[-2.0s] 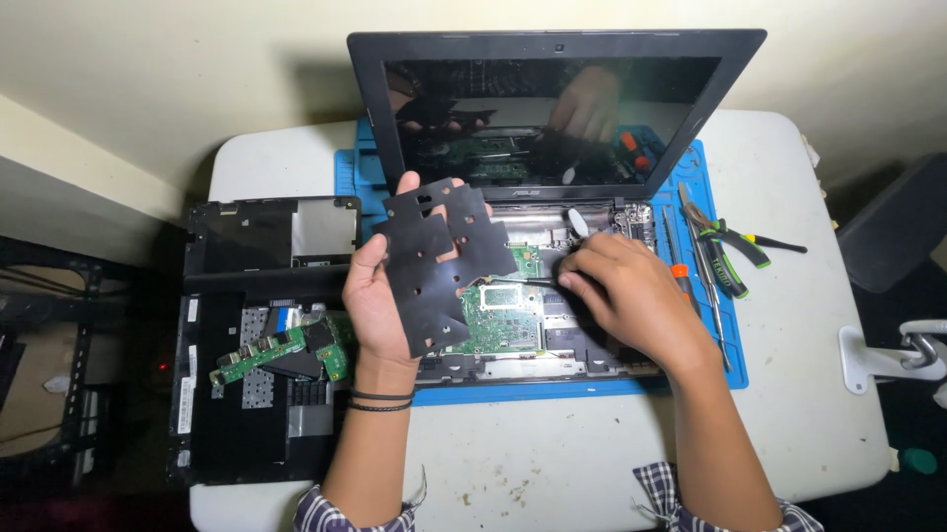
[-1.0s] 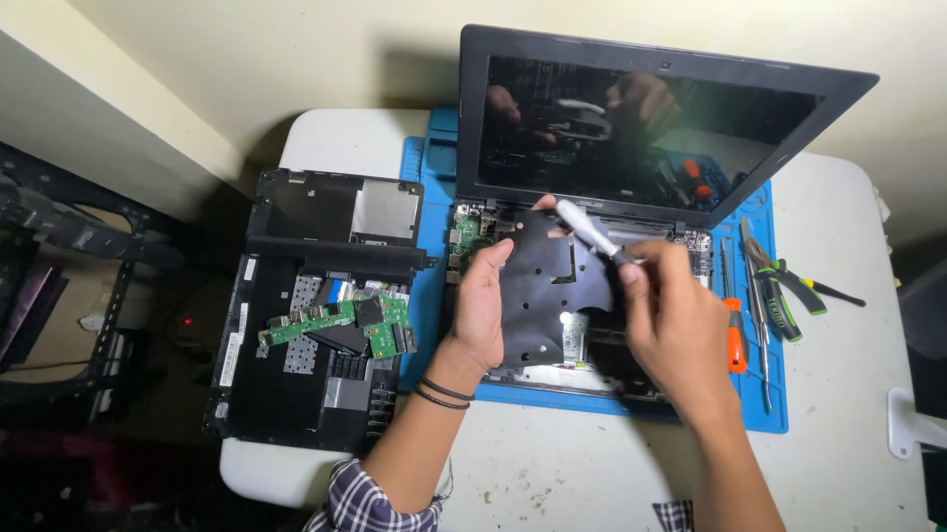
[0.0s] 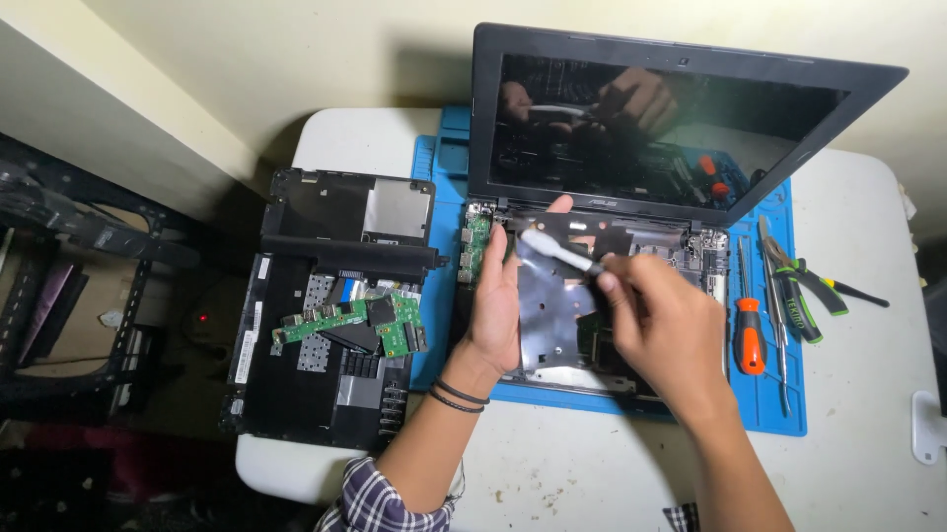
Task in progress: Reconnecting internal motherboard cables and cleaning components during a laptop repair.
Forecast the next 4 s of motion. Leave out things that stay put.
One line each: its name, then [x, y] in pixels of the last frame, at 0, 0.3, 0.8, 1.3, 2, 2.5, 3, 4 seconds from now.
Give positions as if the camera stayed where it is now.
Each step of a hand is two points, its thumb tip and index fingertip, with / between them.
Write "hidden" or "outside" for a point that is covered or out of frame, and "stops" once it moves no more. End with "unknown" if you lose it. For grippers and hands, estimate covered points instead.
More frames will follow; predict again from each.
black perforated insulating sheet: [559, 285] [550, 278] [558, 271] [553, 275] [557, 285] [558, 272] [555, 267] [548, 258]
white and gray toothbrush: [592, 267] [606, 264] [626, 254] [597, 269] [591, 273] [643, 245] [596, 276] [618, 288]
left hand: [494, 214]/[555, 208] [498, 222]/[545, 189] [518, 226]/[550, 203] [514, 212]/[557, 202] [507, 217]/[566, 211] [517, 229]/[555, 197] [503, 217]/[539, 209] [496, 220]/[529, 185]
right hand: [605, 276]/[606, 275] [626, 275]/[624, 273] [644, 264]/[646, 263] [621, 281]/[627, 279] [607, 281]/[615, 279] [668, 254]/[669, 263] [612, 284]/[616, 278] [639, 291]/[657, 302]

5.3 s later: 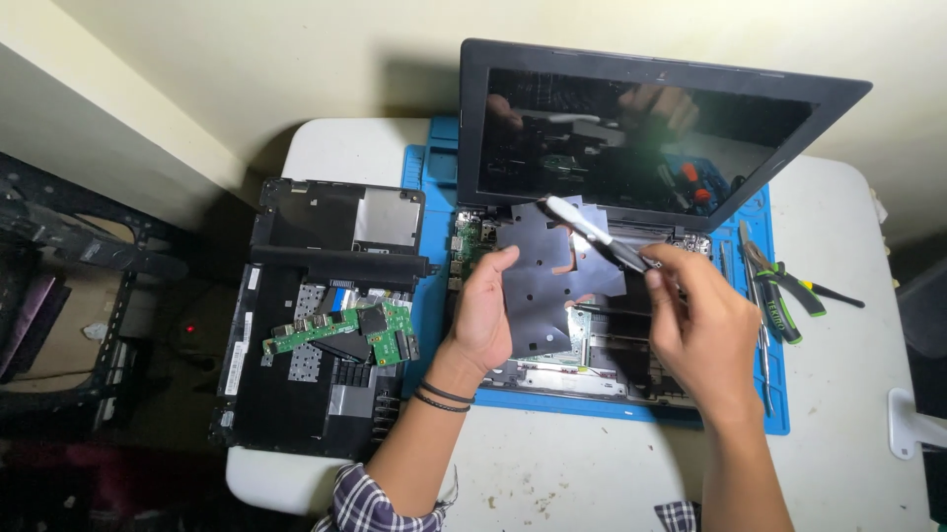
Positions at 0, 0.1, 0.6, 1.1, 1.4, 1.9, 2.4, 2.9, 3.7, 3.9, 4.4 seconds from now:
white and gray toothbrush: [616, 247] [587, 270] [614, 275] [642, 251] [646, 247] [634, 234] [588, 261] [605, 249] [578, 280] [593, 262] [639, 238]
left hand: [513, 249]/[541, 236] [539, 250]/[557, 220] [501, 274]/[506, 248] [506, 246]/[533, 239] [512, 255]/[525, 243] [510, 271]/[516, 255] [544, 267]/[563, 219] [543, 276]/[561, 220] [488, 228]/[538, 218] [484, 250]/[520, 245] [499, 236]/[540, 199]
right hand: [658, 272]/[643, 254] [626, 285]/[615, 275] [654, 284]/[640, 276] [696, 267]/[677, 266] [695, 263]/[676, 259] [676, 256]/[662, 245] [626, 274]/[615, 263] [646, 269]/[633, 256] [616, 287]/[606, 282] [634, 273]/[624, 267] [686, 260]/[672, 258]

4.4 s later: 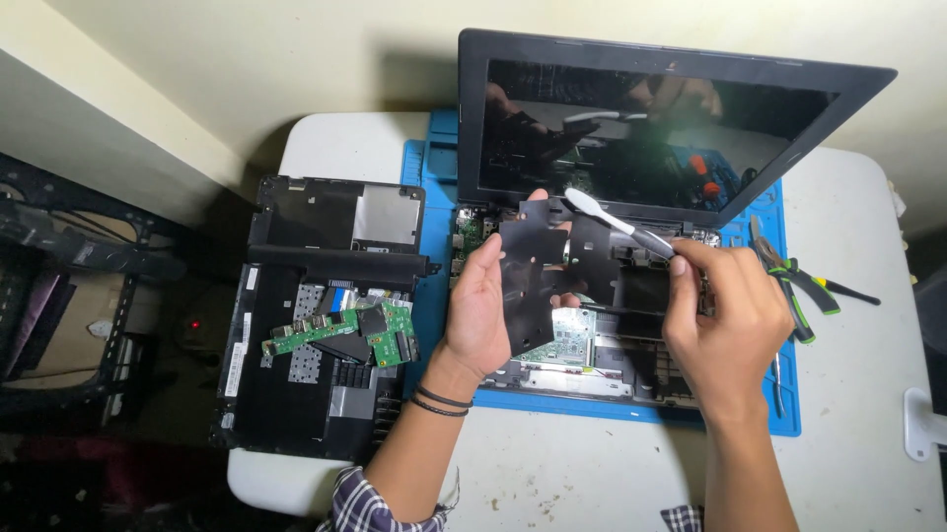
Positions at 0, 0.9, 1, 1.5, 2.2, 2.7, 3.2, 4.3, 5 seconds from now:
black perforated insulating sheet: [550, 269] [539, 254] [541, 254] [550, 260] [537, 242] [536, 241] [529, 249] [548, 249] [549, 271]
white and gray toothbrush: [641, 235] [604, 274] [604, 285] [600, 266] [612, 318] [601, 317] [639, 261] [624, 275] [633, 244]
left hand: [497, 234]/[539, 196] [501, 231]/[552, 227] [491, 226]/[538, 219] [497, 228]/[547, 212] [492, 227]/[528, 196] [494, 228]/[530, 196] [495, 232]/[543, 222] [526, 255]/[558, 227] [547, 270]/[561, 249]
right hand: [690, 257]/[675, 255] [646, 274]/[635, 269] [642, 284]/[629, 285] [640, 276]/[627, 269] [652, 309]/[649, 321] [636, 309]/[632, 318] [688, 268]/[676, 276] [670, 278]/[664, 286] [671, 256]/[661, 254]

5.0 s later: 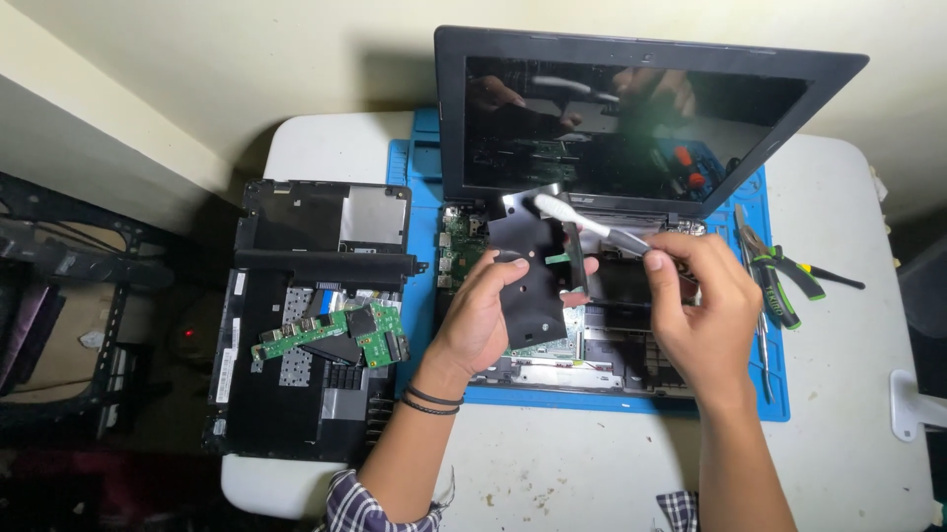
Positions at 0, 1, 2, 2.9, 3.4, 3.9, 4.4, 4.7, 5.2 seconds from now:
black perforated insulating sheet: [536, 266] [519, 239] [524, 239] [516, 231] [556, 279] [550, 260] [548, 266] stops
white and gray toothbrush: [617, 236] [618, 270] [656, 229] [581, 312] [640, 267] [549, 361] [554, 306] [574, 278] [596, 250]
left hand: [533, 265]/[547, 243] [492, 247]/[486, 231] [496, 250]/[500, 242] [475, 215]/[500, 206] [544, 264]/[546, 251] [475, 227]/[537, 205] [464, 232]/[529, 197] [459, 230]/[531, 192] [471, 223]/[539, 197]
right hand: [655, 247]/[646, 245] [665, 272]/[655, 280] [700, 248]/[689, 250] [611, 300]/[605, 304] [609, 275]/[621, 277] [580, 307]/[573, 302] [580, 294]/[570, 279] [604, 280]/[614, 279] [633, 259]/[645, 262]

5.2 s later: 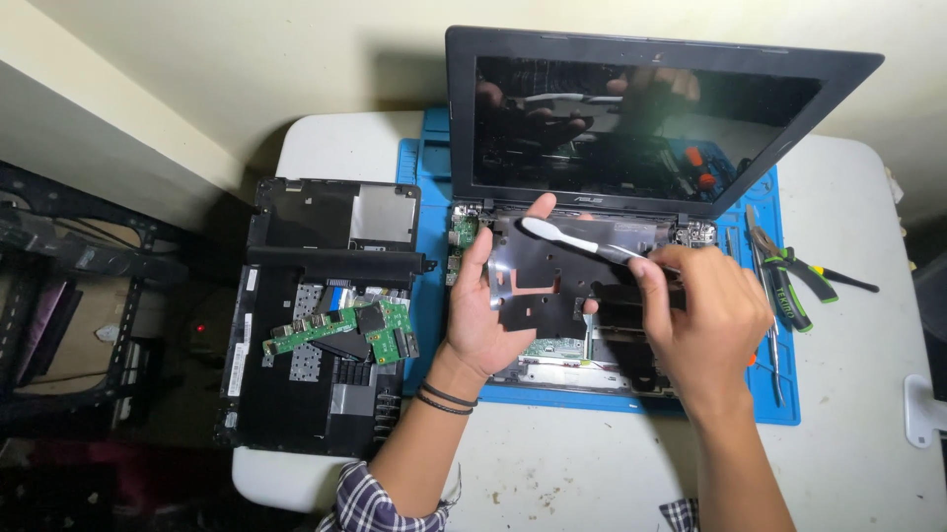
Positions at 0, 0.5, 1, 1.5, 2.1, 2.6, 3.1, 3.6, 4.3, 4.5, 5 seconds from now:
black perforated insulating sheet: [559, 272] [558, 273] [558, 273] [561, 274] [559, 260] [551, 249] [548, 248] [535, 220] [556, 245] [551, 247] [590, 265]
white and gray toothbrush: [605, 251] [618, 246] [624, 243] [578, 282] [585, 280] [606, 278] [635, 287] [649, 303] [682, 244] [676, 237] [665, 248]
left hand: [481, 224]/[548, 198] [483, 226]/[540, 195] [488, 226]/[542, 193] [472, 228]/[549, 200] [479, 228]/[539, 194] [480, 229]/[524, 191] [476, 228]/[518, 193] [500, 244]/[538, 234] [526, 268]/[549, 241] [526, 270]/[537, 250] [556, 288]/[578, 265]
right hand: [642, 261]/[654, 263] [655, 254]/[661, 261] [670, 250]/[667, 266] [607, 282]/[621, 285] [618, 283]/[627, 286] [647, 273]/[655, 288] [675, 278]/[684, 292] [685, 287]/[695, 308] [726, 254]/[730, 270] [720, 248]/[722, 266] [638, 250]/[632, 254]

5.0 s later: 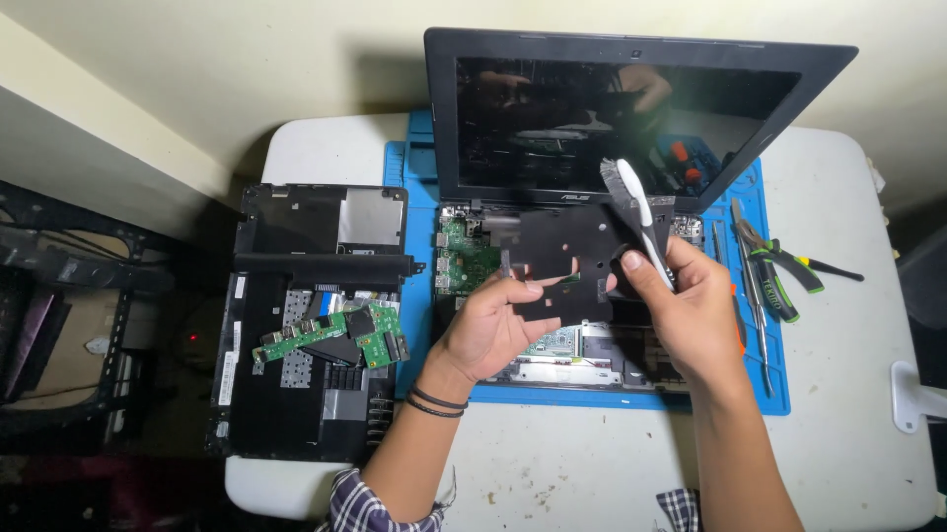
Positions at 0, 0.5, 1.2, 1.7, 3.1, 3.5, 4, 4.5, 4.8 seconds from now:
black perforated insulating sheet: [577, 260] [573, 289] [563, 261] [544, 254] [561, 260] [569, 269] [556, 262] [553, 257] [529, 249]
white and gray toothbrush: [651, 241] [602, 252] [621, 256] [629, 261] [640, 230] [620, 235] [691, 216] [670, 231] [632, 246]
left hand: [544, 284]/[564, 261] [548, 291]/[573, 257] [526, 278]/[546, 237] [522, 274]/[537, 244] [532, 298]/[549, 227] [540, 307]/[542, 225] [525, 306]/[534, 217] [527, 297]/[536, 223] [504, 279]/[509, 219]
right hand: [624, 244]/[618, 248] [606, 274]/[622, 245] [664, 255]/[668, 273] [673, 253]/[677, 277] [683, 239]/[684, 255] [663, 240]/[664, 255] [728, 227]/[729, 242] [709, 240]/[706, 255] [679, 248]/[676, 267]

